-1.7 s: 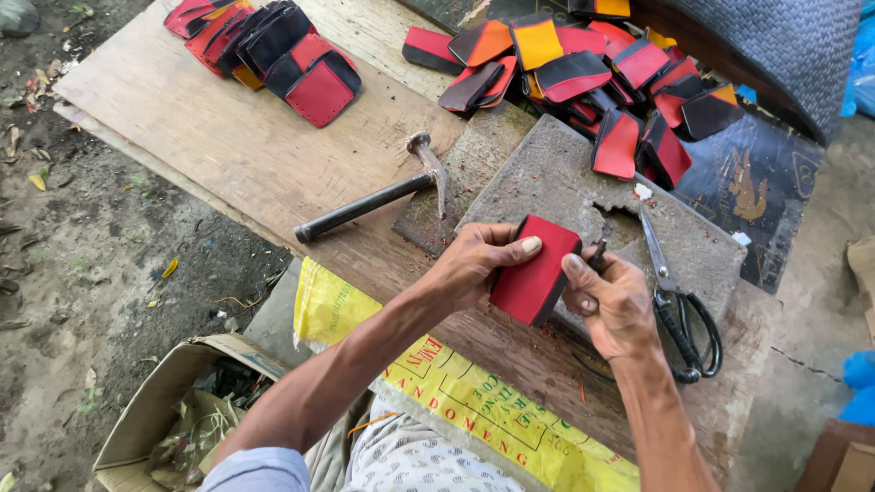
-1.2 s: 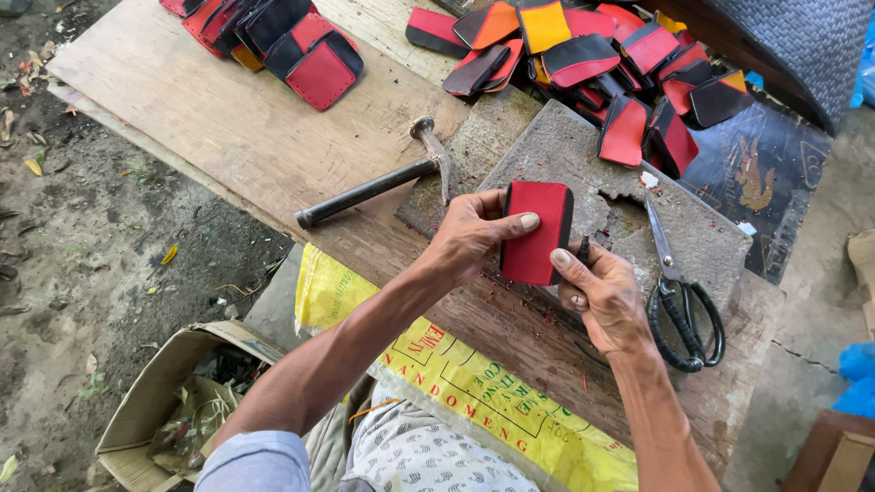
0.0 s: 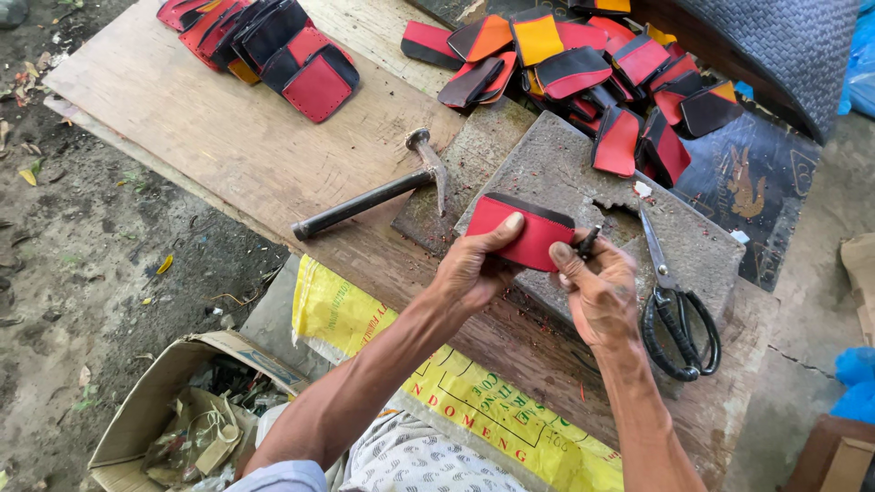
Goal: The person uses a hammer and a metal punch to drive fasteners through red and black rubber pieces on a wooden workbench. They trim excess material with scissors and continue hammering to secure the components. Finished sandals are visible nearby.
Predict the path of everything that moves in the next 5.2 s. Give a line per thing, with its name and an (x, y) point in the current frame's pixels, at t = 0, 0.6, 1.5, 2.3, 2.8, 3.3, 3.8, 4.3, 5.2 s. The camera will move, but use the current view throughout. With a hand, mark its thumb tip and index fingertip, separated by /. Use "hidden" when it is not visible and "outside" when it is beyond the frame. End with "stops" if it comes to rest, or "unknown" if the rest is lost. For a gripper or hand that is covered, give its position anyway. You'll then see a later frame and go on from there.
red and black rubber piece: (520, 232) (512, 213) (503, 231) (536, 246) (500, 214) (501, 222) (505, 229) stops
black-handled scissors: (671, 295) (671, 295) (671, 295) (671, 295) (693, 277) (562, 361) (540, 327) (538, 322) (535, 317)
thin metal punch: (588, 243) (608, 257) (557, 277) (576, 267) stops
left hand: (514, 215)/(515, 209) (524, 225)/(524, 212) (504, 219)/(508, 205) (548, 249)/(555, 223) (525, 229)/(540, 220) (525, 244)/(522, 222) (534, 254)/(530, 234) (537, 256)/(533, 238) (538, 254)/(536, 238)
right hand: (557, 248)/(565, 241) (583, 247)/(575, 237) (560, 276)/(559, 261) (638, 295)/(618, 294) (685, 345)/(673, 322) (538, 402)/(528, 396) (509, 349)/(511, 355) (508, 344)/(511, 352) (501, 344)/(515, 351)

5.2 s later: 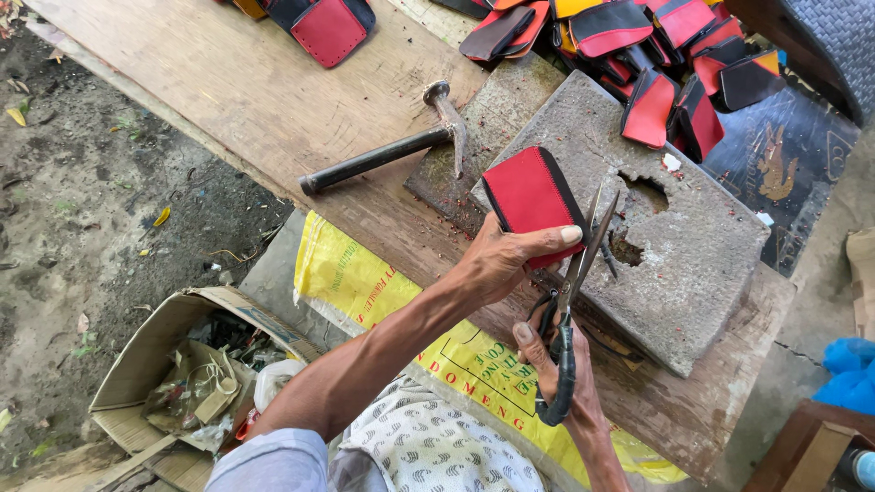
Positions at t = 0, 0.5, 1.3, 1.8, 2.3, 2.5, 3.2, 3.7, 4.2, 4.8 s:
black-handled scissors: (565, 306) (567, 308) (574, 318) (572, 321) (578, 323) (579, 328) (573, 330) (570, 334) (565, 333) (628, 293)
left hand: (565, 236)/(563, 219) (566, 237)/(565, 216) (565, 240)/(554, 236) (571, 243)/(565, 227) (568, 240)/(559, 230) (565, 241)/(557, 220) (559, 243)/(554, 214) (559, 250)/(555, 221) (561, 250)/(557, 222) (546, 241)/(549, 222)
right hand: (516, 329)/(529, 335) (531, 330)/(532, 337) (545, 360)/(547, 353) (543, 357)/(546, 354) (551, 365)/(553, 360) (554, 366)/(555, 363) (547, 372)/(552, 369) (546, 369)/(547, 371) (540, 363)/(541, 369) (591, 306)/(571, 307)

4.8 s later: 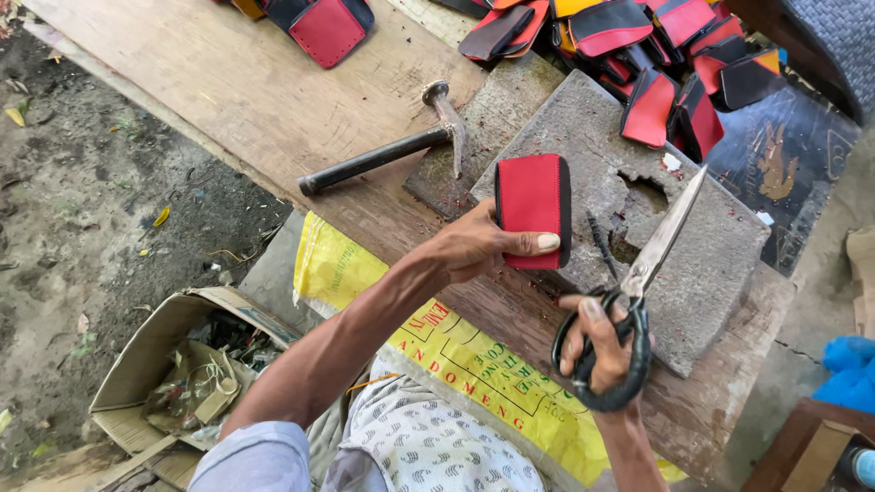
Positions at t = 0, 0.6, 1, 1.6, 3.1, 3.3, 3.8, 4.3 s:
red and black rubber piece: (533, 210) (555, 233) (529, 237) (526, 226) (584, 230) (564, 250) (548, 277) (526, 256)
black-handled scissors: (629, 294) (635, 260) (609, 280) (695, 266) (674, 240) (693, 258) (625, 257) (580, 352)
left hand: (547, 242)/(550, 223) (540, 242)/(544, 204) (544, 233)/(545, 208) (540, 226)/(531, 198) (573, 242)/(586, 222) (568, 243)/(568, 231) (571, 277)/(585, 253) (555, 252)/(537, 241)
right hand: (593, 307)/(573, 308) (611, 266)/(587, 276) (567, 294)/(561, 291) (661, 293)/(732, 280) (623, 251)/(619, 268) (643, 265)/(627, 274) (582, 270)/(578, 279) (541, 386)/(537, 364)

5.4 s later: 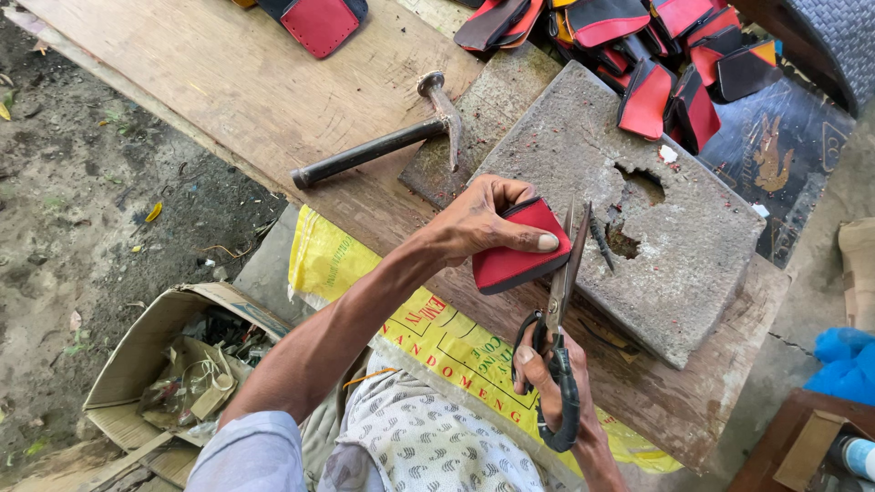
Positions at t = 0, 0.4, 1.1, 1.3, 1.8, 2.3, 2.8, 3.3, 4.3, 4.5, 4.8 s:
red and black rubber piece: (521, 246) (516, 241) (507, 241) (504, 244) (506, 224) (519, 216) (527, 203) (552, 183) (581, 144) (588, 192) (574, 197)
black-handled scissors: (555, 332) (559, 333) (559, 341) (560, 344) (714, 283) (693, 280) (701, 276) stops
thin metal punch: (602, 242) (602, 242) (602, 242) (602, 242) (602, 242) (602, 242) (634, 228) (758, 164) (753, 145) (748, 142) (762, 148)
left hand: (550, 244)/(518, 231) (549, 243)/(507, 222) (543, 247)/(514, 224) (545, 251)/(514, 228) (529, 218)/(525, 199) (525, 202)/(535, 182) (542, 185)/(537, 151) (514, 207)/(552, 175) (572, 151)/(568, 125) (576, 185)/(569, 159) (544, 166)/(538, 161)
right hand: (522, 349)/(527, 358) (531, 359)/(537, 365) (537, 369)/(541, 372) (538, 372)/(542, 376) (672, 314)/(729, 306) (679, 301)/(703, 285) (621, 248)/(633, 231) (734, 165)/(747, 155) (713, 158)/(738, 145) (707, 155)/(734, 141) (709, 166)/(731, 155)

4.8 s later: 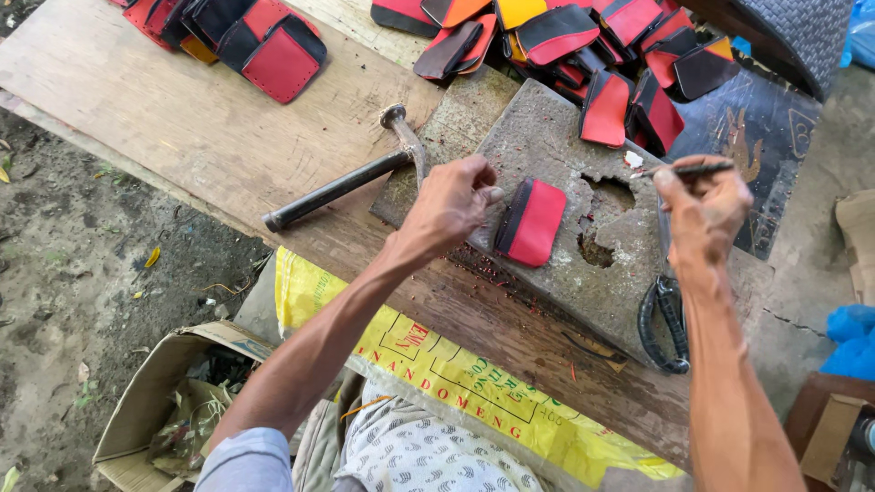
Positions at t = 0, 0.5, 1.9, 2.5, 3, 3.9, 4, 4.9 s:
red and black rubber piece: (530, 221) (536, 227) (523, 242) (515, 231) (511, 237) (492, 251) stops
thin metal punch: (689, 171) (593, 250) (571, 268) (535, 254) (539, 250) (516, 248) (516, 248) (509, 251)
claw hammer: (354, 180) (354, 180) (354, 180) (354, 180) (354, 180) (350, 178) (350, 179) (428, 193)
left hand: (498, 194)/(493, 189) (526, 226)/(508, 211) (495, 253)/(517, 215) (497, 257)/(521, 222) (498, 257)/(528, 218) (398, 164)/(386, 134) (392, 168)/(384, 142) (459, 203)/(449, 199)
right hand: (662, 179)/(682, 166) (573, 249)/(585, 240) (556, 265)/(562, 259) (544, 238)/(549, 238) (557, 238)/(558, 235) (520, 238)/(523, 240) (520, 237)/(522, 241) (498, 242)/(511, 242)

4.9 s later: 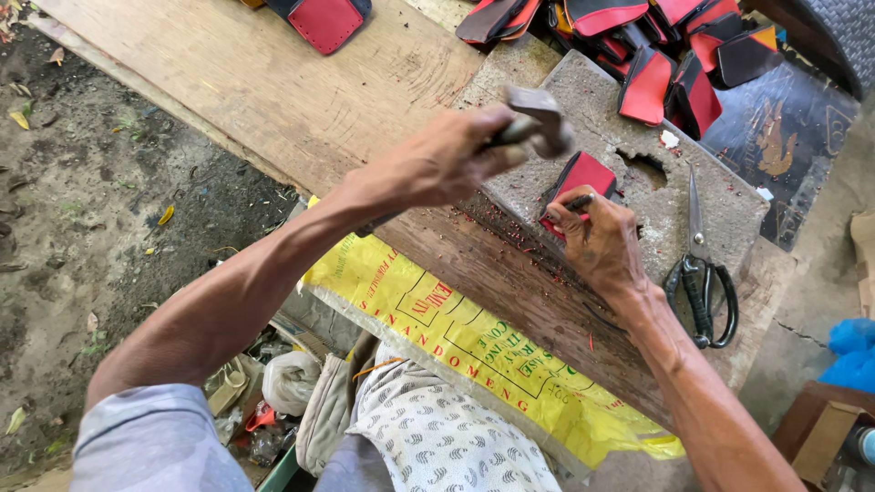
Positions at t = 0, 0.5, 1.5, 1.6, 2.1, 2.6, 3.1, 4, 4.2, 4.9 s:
thin metal punch: (574, 206) (573, 199) (587, 202) (586, 201) (582, 204) (580, 211) (593, 209) (590, 215) (593, 212) (600, 217)
claw hammer: (479, 150) (551, 155) (517, 145) (517, 146) (544, 151) (563, 177) (538, 151) (577, 176) (561, 160) (588, 154)
left hand: (520, 158)/(506, 155) (581, 163)/(548, 156) (554, 162)/(523, 151) (557, 166)/(522, 152) (583, 169)/(551, 160) (585, 185)/(565, 175) (573, 170)/(536, 162) (605, 177)/(579, 190) (596, 177)/(570, 174) (629, 174)/(609, 158)
right hand: (548, 205)/(560, 207) (550, 201)/(563, 204) (574, 201)/(577, 209) (573, 200)/(578, 208) (564, 204)/(568, 210) (558, 214)/(569, 208) (581, 206)/(583, 215) (579, 212)/(580, 212) (586, 212)/(586, 212) (586, 217)/(582, 224)

